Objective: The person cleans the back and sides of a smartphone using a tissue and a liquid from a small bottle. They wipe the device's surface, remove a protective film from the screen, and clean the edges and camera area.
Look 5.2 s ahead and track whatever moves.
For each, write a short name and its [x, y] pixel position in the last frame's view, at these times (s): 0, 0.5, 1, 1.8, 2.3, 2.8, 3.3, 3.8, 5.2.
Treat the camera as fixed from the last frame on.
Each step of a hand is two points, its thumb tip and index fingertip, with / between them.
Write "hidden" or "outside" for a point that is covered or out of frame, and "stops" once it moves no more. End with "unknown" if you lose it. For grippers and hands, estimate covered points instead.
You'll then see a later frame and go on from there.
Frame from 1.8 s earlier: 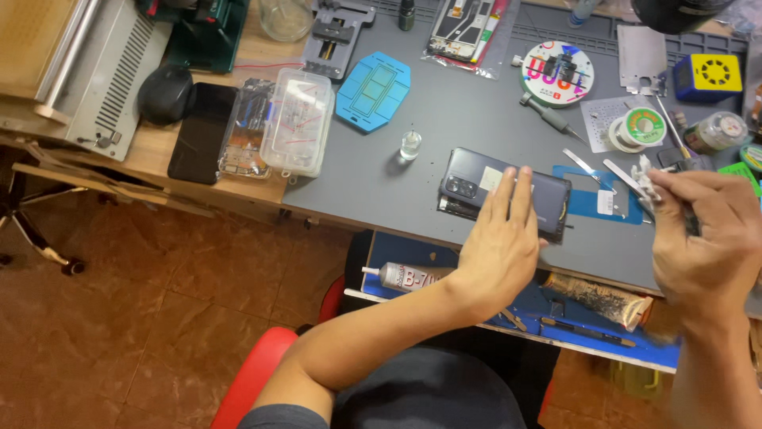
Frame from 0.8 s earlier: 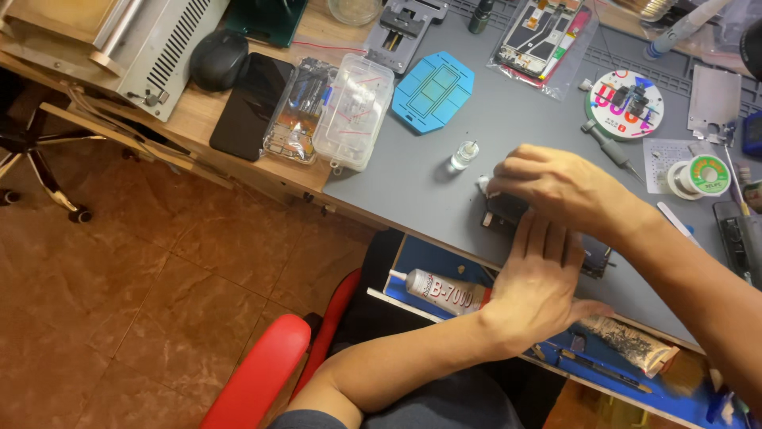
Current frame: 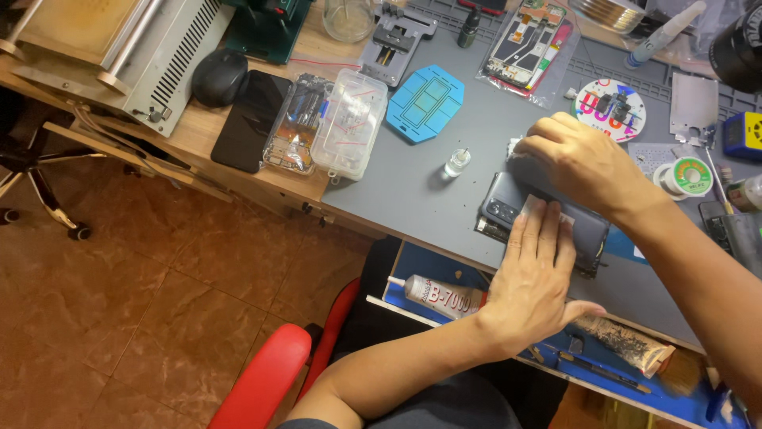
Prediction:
dark blue smartphone: [544, 220] [545, 219] [544, 222] [542, 223] [546, 218] [547, 219] [552, 220] [555, 221] [605, 211]
crumpled white tissue: [514, 148] [500, 163] [496, 164] [488, 177] [532, 172] [635, 239] [724, 304] stops
left hand: [607, 309]/[566, 217] [604, 309]/[563, 222] [603, 309]/[564, 224] [600, 309]/[562, 222] [601, 309]/[568, 219] [601, 307]/[571, 219] [546, 252]/[569, 220] [549, 238]/[557, 187] [585, 228]/[568, 170]
right hand: [530, 159]/[523, 150] [523, 167]/[499, 167] [526, 168]/[495, 179] [510, 175]/[487, 186] [528, 178]/[527, 176] [630, 254]/[619, 244] [634, 269]/[649, 245] [569, 252]/[600, 215] [619, 242]/[615, 239]

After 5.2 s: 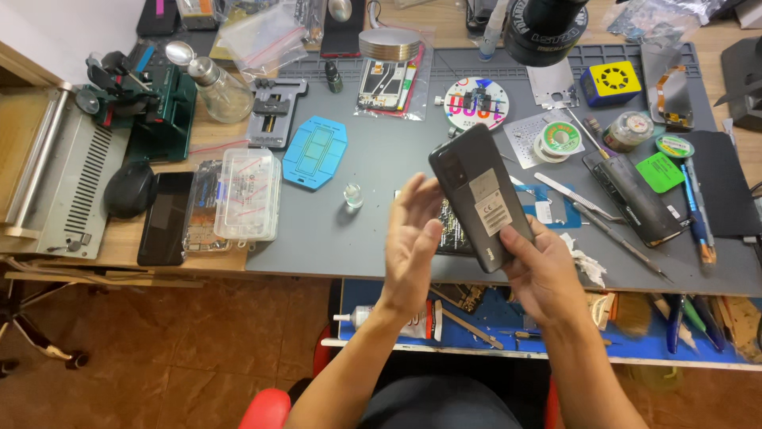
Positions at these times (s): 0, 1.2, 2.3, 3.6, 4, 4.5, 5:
dark blue smartphone: [481, 198] [425, 199] [429, 198] [439, 206] [437, 210] [428, 203] [460, 248]
left hand: [439, 227]/[426, 177] [429, 210]/[451, 189] [442, 195]/[447, 186] [447, 219]/[467, 206] [441, 220]/[462, 202] [437, 210]/[453, 191] [467, 266]/[482, 246]
right hand: [499, 222]/[499, 219] [506, 245]/[500, 229] [474, 242]/[481, 236] [477, 273]/[513, 274] [529, 234]/[541, 267] [473, 312]/[476, 243] [564, 197]/[547, 232]

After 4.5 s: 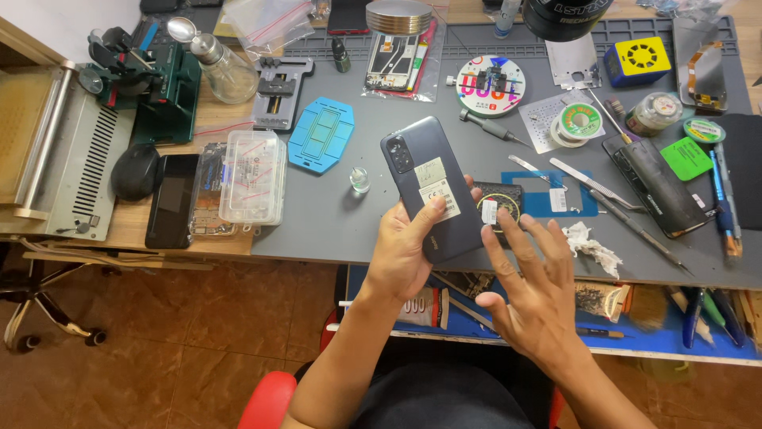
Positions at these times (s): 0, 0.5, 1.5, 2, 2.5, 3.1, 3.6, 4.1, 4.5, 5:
dark blue smartphone: [433, 191] [466, 237] [487, 256] [486, 262] [486, 264] [486, 265] [465, 284] [430, 276] [434, 271] [451, 263]
left hand: [442, 198]/[460, 178] [473, 256]/[489, 235] [471, 279]/[480, 240] [465, 277]/[481, 245] [468, 279]/[482, 247] [466, 280]/[478, 249] [469, 305]/[482, 273] [433, 292]/[447, 264] [439, 286]/[452, 257] [443, 293]/[446, 247]
right hand: [478, 303]/[482, 232] [578, 184]/[558, 221] [513, 250]/[534, 215] [506, 283]/[535, 221] [529, 245]/[537, 229] [533, 204]/[510, 224] [579, 240]/[562, 238] [488, 224]/[485, 188] [482, 229]/[479, 199] [486, 262]/[489, 220]

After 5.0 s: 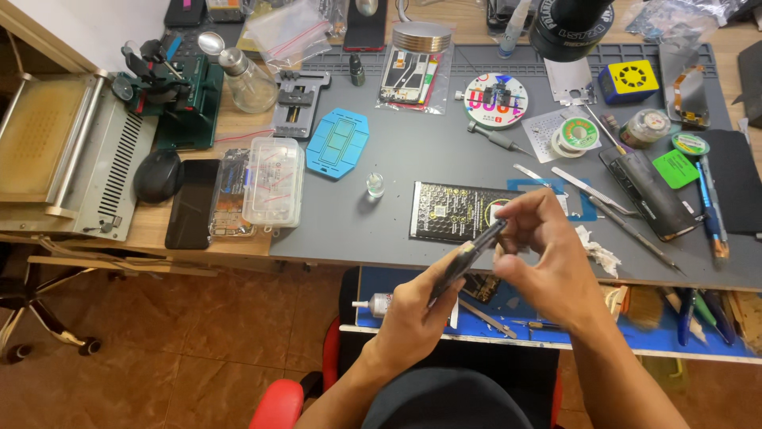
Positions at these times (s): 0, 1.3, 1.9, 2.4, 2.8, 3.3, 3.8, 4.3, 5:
dark blue smartphone: [467, 259] [488, 234] [495, 219] [495, 193] [502, 219] [520, 211] [487, 222] [475, 223] [460, 217]
left hand: [460, 287]/[463, 244] [449, 234]/[481, 209] [459, 222]/[484, 196] [490, 225]/[504, 170] [422, 177]/[444, 174] [427, 184]/[461, 176] [483, 224]/[487, 196] [474, 230]/[478, 206] [460, 217]/[462, 193]
right hand: [499, 258]/[501, 220] [532, 196]/[526, 206] [545, 242]/[530, 208] [512, 197]/[516, 189] [525, 202]/[518, 198] [538, 190]/[525, 179] [500, 205]/[490, 202] [513, 186]/[509, 162] [487, 194]/[484, 188]

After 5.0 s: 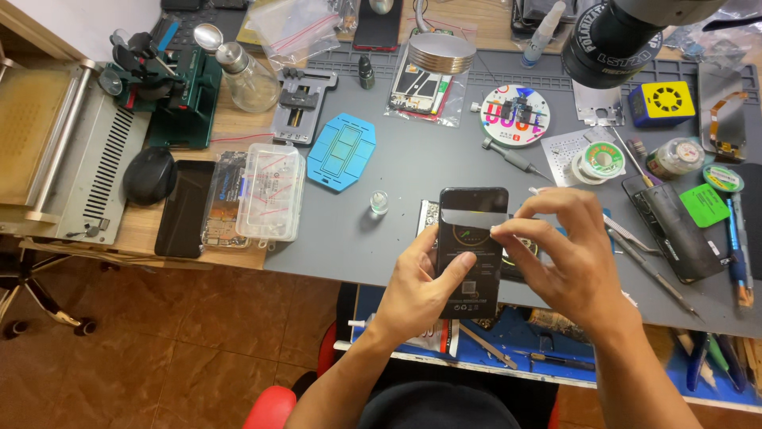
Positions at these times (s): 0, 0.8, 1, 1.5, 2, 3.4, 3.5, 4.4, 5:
dark blue smartphone: [470, 253] [461, 232] [462, 234] [450, 228] [440, 226] stops
left hand: [471, 255]/[474, 225] [463, 256]/[451, 224] [461, 259]/[450, 226] [456, 252]/[441, 231] [450, 248]/[432, 229] [450, 252]/[434, 242] [450, 249]/[430, 241] [442, 238]/[434, 212] [452, 246]/[436, 217]
right hand: [502, 231]/[500, 226] [480, 255]/[491, 232] [498, 253]/[496, 244] [482, 259]/[489, 251] [482, 259]/[497, 244] [475, 267]/[485, 262] [472, 276]/[479, 270] [494, 277]/[509, 212] [462, 264]/[480, 217]

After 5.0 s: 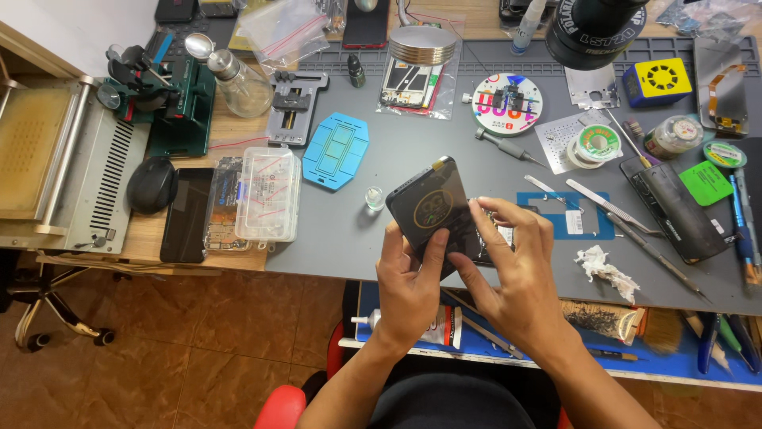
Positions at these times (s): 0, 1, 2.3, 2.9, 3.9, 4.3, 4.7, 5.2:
dark blue smartphone: [435, 218] [427, 220] [429, 223] [436, 239] [452, 265] [455, 268] [446, 271] [448, 272]
left hand: [444, 236]/[427, 208] [431, 226]/[423, 203] [464, 254]/[427, 210] [457, 315]/[405, 242] [437, 253]/[435, 234] [451, 268]/[438, 228] [446, 268]/[432, 233] [449, 273]/[436, 236]
right hand: [456, 254]/[470, 206] [476, 276]/[458, 267] [469, 247]/[482, 184] [480, 227]/[477, 211] [466, 246]/[470, 223] [469, 247]/[473, 210] [464, 259]/[474, 223] [457, 246]/[457, 221]

